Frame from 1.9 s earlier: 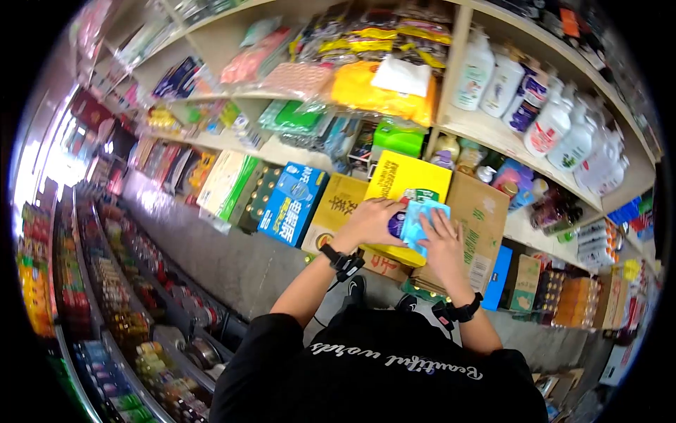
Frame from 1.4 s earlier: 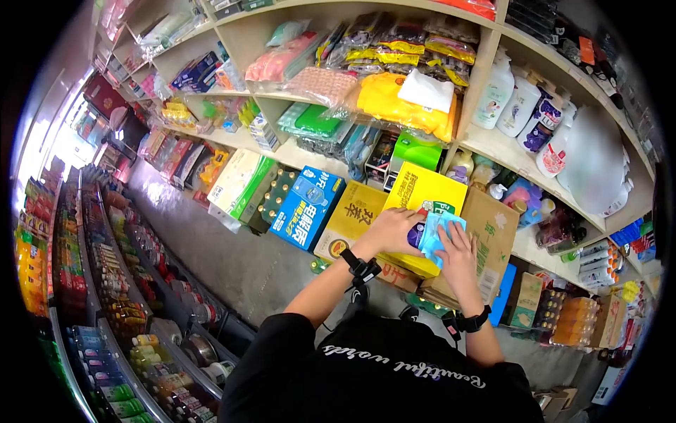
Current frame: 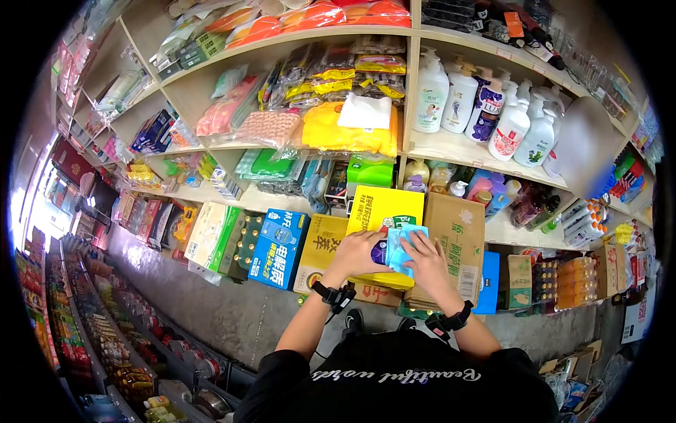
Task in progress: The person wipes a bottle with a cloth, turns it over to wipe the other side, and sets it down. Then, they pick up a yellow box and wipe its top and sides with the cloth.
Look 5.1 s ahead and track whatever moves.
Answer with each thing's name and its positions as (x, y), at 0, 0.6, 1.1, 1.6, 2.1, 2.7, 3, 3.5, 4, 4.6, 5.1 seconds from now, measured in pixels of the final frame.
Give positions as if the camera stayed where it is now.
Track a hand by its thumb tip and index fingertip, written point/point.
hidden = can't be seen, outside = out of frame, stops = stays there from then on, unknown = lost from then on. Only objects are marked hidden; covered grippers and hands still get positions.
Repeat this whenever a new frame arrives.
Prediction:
light blue cloth: (406, 247) (423, 249) (421, 246) stops
right hand: (405, 264)/(402, 241) (424, 257)/(431, 236) (419, 257)/(428, 236) (419, 255)/(426, 231) stops

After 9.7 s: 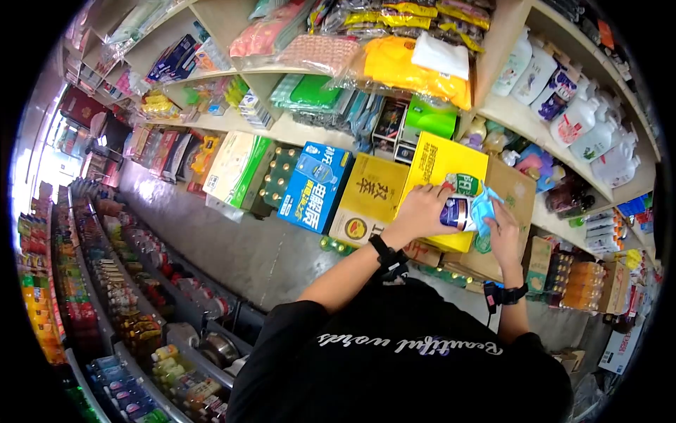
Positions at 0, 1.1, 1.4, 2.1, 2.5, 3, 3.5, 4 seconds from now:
light blue cloth: (484, 209) (483, 202) (476, 201) (463, 196) stops
right hand: (487, 219)/(491, 198) (481, 215)/(487, 194) (469, 218)/(475, 197) (455, 218)/(463, 195) stops

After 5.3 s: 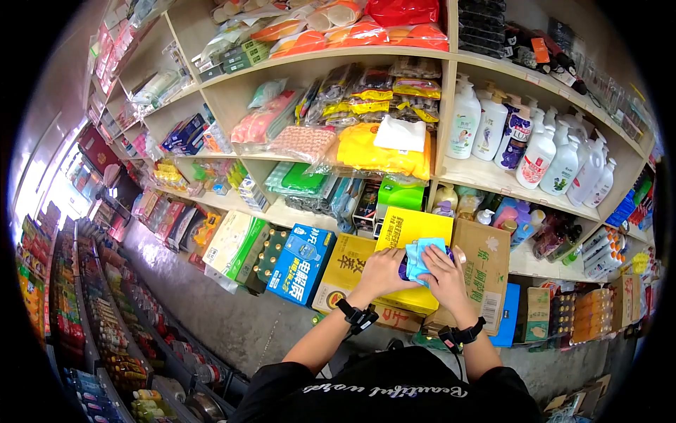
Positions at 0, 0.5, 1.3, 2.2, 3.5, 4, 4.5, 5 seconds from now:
purple and white Lux pump bottle: (419, 264) (419, 263) (419, 263) (415, 266) (404, 247) (431, 257) (419, 273) (425, 278)
light blue cloth: (424, 258) (424, 257) hidden (430, 256) (441, 265) (419, 269) (441, 249) (459, 253)
left hand: (419, 282)/(405, 254) (419, 282)/(404, 254) (420, 282)/(405, 254) (420, 283)/(407, 251) (421, 279)/(401, 245) (422, 301)/(397, 263) (416, 300)/(401, 269) (409, 304)/(409, 268)

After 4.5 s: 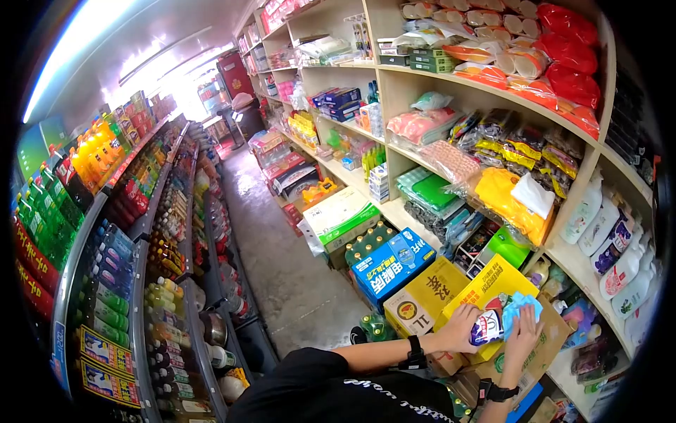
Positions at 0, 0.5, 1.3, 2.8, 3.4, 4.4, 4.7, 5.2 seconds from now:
light blue cloth: (521, 312) (530, 324) (538, 327) (551, 353) (529, 347) (493, 342) (524, 333) (528, 330)
right hand: (518, 319)/(523, 311) (534, 324)/(540, 320) (544, 325)/(545, 334) (558, 351)/(560, 343) (532, 344)/(537, 339) (495, 339)/(501, 335) (533, 331)/(537, 334) (523, 340)/(528, 338)

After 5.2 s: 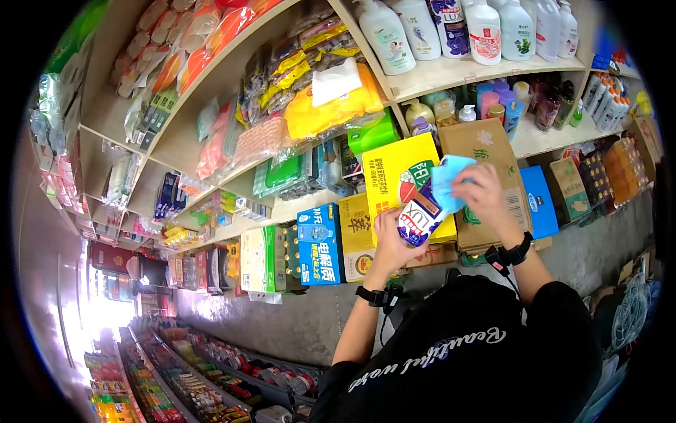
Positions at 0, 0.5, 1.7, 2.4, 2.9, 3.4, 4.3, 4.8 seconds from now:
purple and white Lux pump bottle: (427, 210) (425, 210) (421, 210) (418, 205) (413, 197) (418, 189) (415, 206) (417, 207)
light blue cloth: (452, 183) (452, 184) (451, 177) (453, 176) (451, 182) (455, 182) (454, 200) (452, 207)
left hand: (425, 242)/(402, 209) (424, 245)/(400, 208) (404, 249)/(391, 233) (399, 246)/(391, 237) (388, 232)/(371, 221) (427, 219)/(390, 192) (396, 226)/(385, 191) (402, 181)/(397, 178)
right hand: (459, 193)/(460, 188) (454, 194)/(458, 188) (456, 183)/(460, 182) (459, 183)/(464, 182) (456, 189)/(461, 187) (460, 185)/(465, 182) (458, 192)/(459, 189) (456, 215)/(459, 201)

